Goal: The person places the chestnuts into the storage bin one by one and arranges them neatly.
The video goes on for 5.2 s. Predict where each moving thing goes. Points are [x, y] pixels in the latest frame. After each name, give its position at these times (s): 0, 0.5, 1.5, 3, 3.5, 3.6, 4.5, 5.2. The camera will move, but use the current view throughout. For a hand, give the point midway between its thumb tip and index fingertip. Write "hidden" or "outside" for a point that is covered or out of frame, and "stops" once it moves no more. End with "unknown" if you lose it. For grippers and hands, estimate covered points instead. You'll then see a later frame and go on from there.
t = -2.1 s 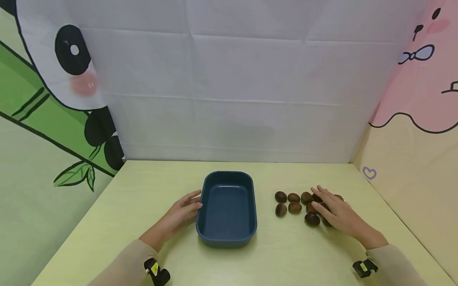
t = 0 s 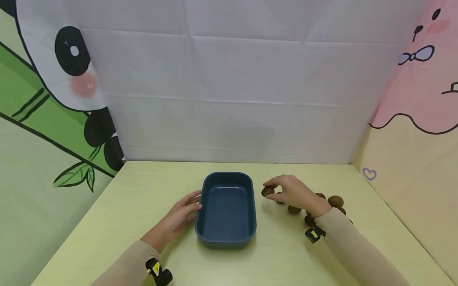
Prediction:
brown chestnut: [268, 191] [242, 176] [216, 186] stops
brown chestnut: [279, 199] [279, 199] [279, 199] [279, 199] [279, 199] [280, 198] [278, 188] [244, 178]
right hand: [258, 192] [232, 177] [208, 185] [248, 180] [273, 195] [273, 196] [270, 188] [236, 178]

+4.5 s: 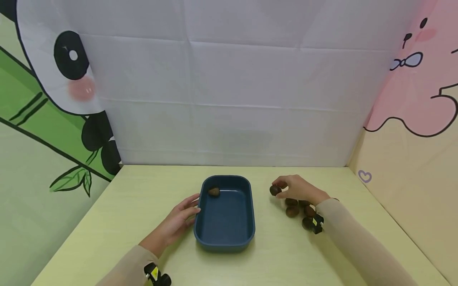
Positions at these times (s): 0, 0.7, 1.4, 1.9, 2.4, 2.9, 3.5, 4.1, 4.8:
brown chestnut: [276, 190] [242, 180] [214, 189] [212, 200] stops
right hand: [267, 190] [234, 181] [205, 192] [205, 199] [206, 197] [213, 185] [241, 186] [274, 202] [280, 213]

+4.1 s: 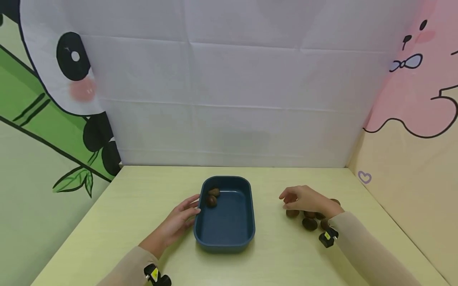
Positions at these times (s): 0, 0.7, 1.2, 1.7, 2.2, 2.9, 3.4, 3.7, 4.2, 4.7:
brown chestnut: [292, 213] [291, 214] [283, 205] [259, 192] [229, 190] [210, 203] [208, 217] [209, 220] [209, 212] [209, 210]
right hand: [275, 202] [281, 213] [275, 203] [250, 192] [221, 190] [203, 203] [201, 210] [203, 215] [203, 209] [204, 205]

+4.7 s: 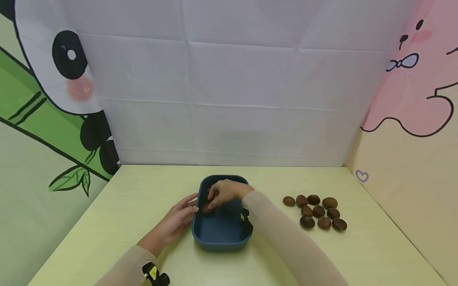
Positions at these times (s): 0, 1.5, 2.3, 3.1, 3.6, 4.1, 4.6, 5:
brown chestnut: [289, 201] [288, 200] [287, 198] [256, 191] [228, 204] [213, 218] [208, 221] [207, 221]
right hand: [203, 203] [277, 200] [278, 198] [247, 192] [219, 205] [205, 219] [199, 222] [199, 223]

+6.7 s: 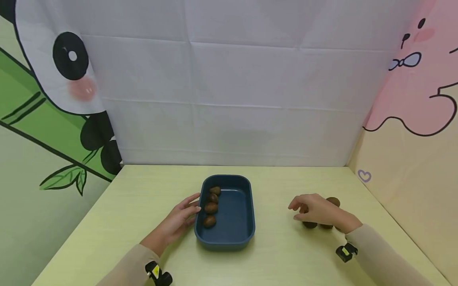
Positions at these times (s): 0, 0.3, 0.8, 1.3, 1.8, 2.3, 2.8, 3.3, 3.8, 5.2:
dark brown chestnut: [309, 224] [309, 222] [310, 223] [298, 213] [268, 205] [229, 221] [211, 232] stops
right hand: [284, 213] [298, 220] [299, 222] [289, 214] [259, 205] [221, 222] [203, 233] [199, 233] [203, 231] [219, 215]

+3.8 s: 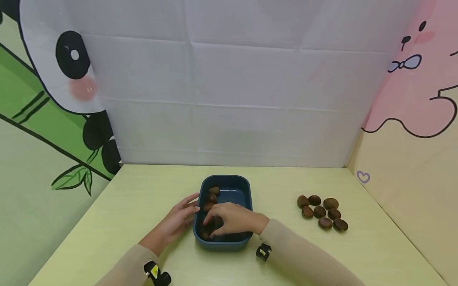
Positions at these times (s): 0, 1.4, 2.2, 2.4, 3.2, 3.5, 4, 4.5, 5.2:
brown chestnut: [303, 202] [303, 202] [303, 202] [303, 201] [301, 199] [293, 192] [261, 180] [227, 183] [225, 190]
right hand: [202, 230] [218, 215] [287, 195] [291, 198] [290, 196] [283, 190] [251, 180] [218, 183] [216, 188]

